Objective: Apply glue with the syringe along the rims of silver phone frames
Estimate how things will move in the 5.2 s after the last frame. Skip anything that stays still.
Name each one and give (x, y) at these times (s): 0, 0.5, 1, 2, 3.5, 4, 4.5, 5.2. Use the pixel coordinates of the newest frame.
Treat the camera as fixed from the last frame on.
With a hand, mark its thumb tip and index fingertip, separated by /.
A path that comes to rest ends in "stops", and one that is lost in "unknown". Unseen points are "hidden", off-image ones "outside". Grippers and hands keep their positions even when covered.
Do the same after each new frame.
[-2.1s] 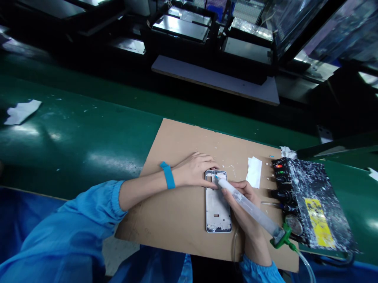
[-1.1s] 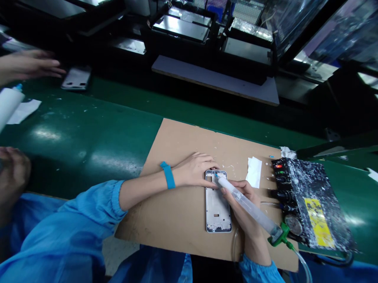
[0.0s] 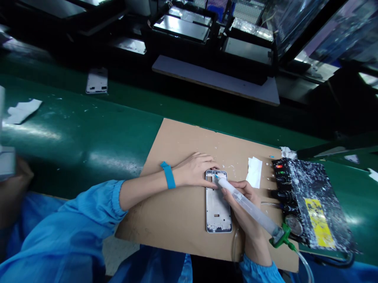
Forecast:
clear glue syringe with green clip: (250, 208) (261, 212) (263, 214) (259, 214) (250, 209) stops
silver phone frame: (218, 202) (219, 203) (212, 113) stops
silver phone frame: (97, 81) (97, 81) (97, 81) (198, 167) (201, 207) stops
left hand: (219, 189)/(218, 172) (219, 189)/(219, 172) (170, 111)/(159, 100) (181, 156)/(184, 136) (215, 191)/(214, 172) stops
right hand: (222, 190)/(229, 187) (231, 190)/(236, 189) (236, 190)/(241, 189) (233, 191)/(236, 188) (223, 190)/(229, 190) stops

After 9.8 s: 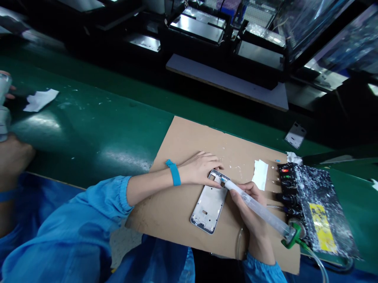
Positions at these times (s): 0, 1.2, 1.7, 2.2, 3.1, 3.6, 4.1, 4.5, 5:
clear glue syringe with green clip: (259, 210) (258, 209) (258, 209) (257, 208) (257, 208) (257, 208) (258, 209) (269, 212) (265, 214)
silver phone frame: (209, 202) (210, 202) (210, 202) (210, 202) (209, 203) (209, 203) (209, 203) (203, 186) (201, 99)
left hand: (221, 187)/(221, 172) (220, 189)/(220, 172) (220, 189)/(220, 172) (220, 189)/(220, 172) (221, 189)/(221, 171) (221, 189)/(220, 172) (220, 189)/(220, 171) (215, 175)/(218, 155) (151, 97)/(136, 83)
right hand: (231, 189)/(236, 191) (230, 190)/(236, 190) (230, 190)/(236, 190) (230, 190)/(236, 189) (229, 189)/(236, 188) (230, 189)/(236, 188) (231, 190)/(237, 189) (244, 189)/(247, 190) (240, 189)/(240, 188)

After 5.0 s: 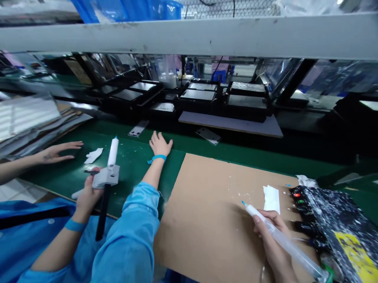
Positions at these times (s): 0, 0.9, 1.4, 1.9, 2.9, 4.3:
clear glue syringe with green clip: (286, 244) (281, 237) (278, 233) (280, 238) (271, 233) (274, 233)
silver phone frame: (139, 128) (163, 136) (221, 187) (237, 224) (232, 224) (232, 224)
left hand: (171, 140)/(162, 132) (162, 145)/(151, 138) (208, 175)/(205, 163) (233, 217)/(235, 197) (235, 217)/(233, 198) (235, 220)/(233, 198)
right hand: (253, 215)/(257, 215) (252, 209)/(253, 210) (252, 208)/(252, 207) (248, 212)/(253, 215) (243, 210)/(250, 213) (245, 211)/(252, 215)

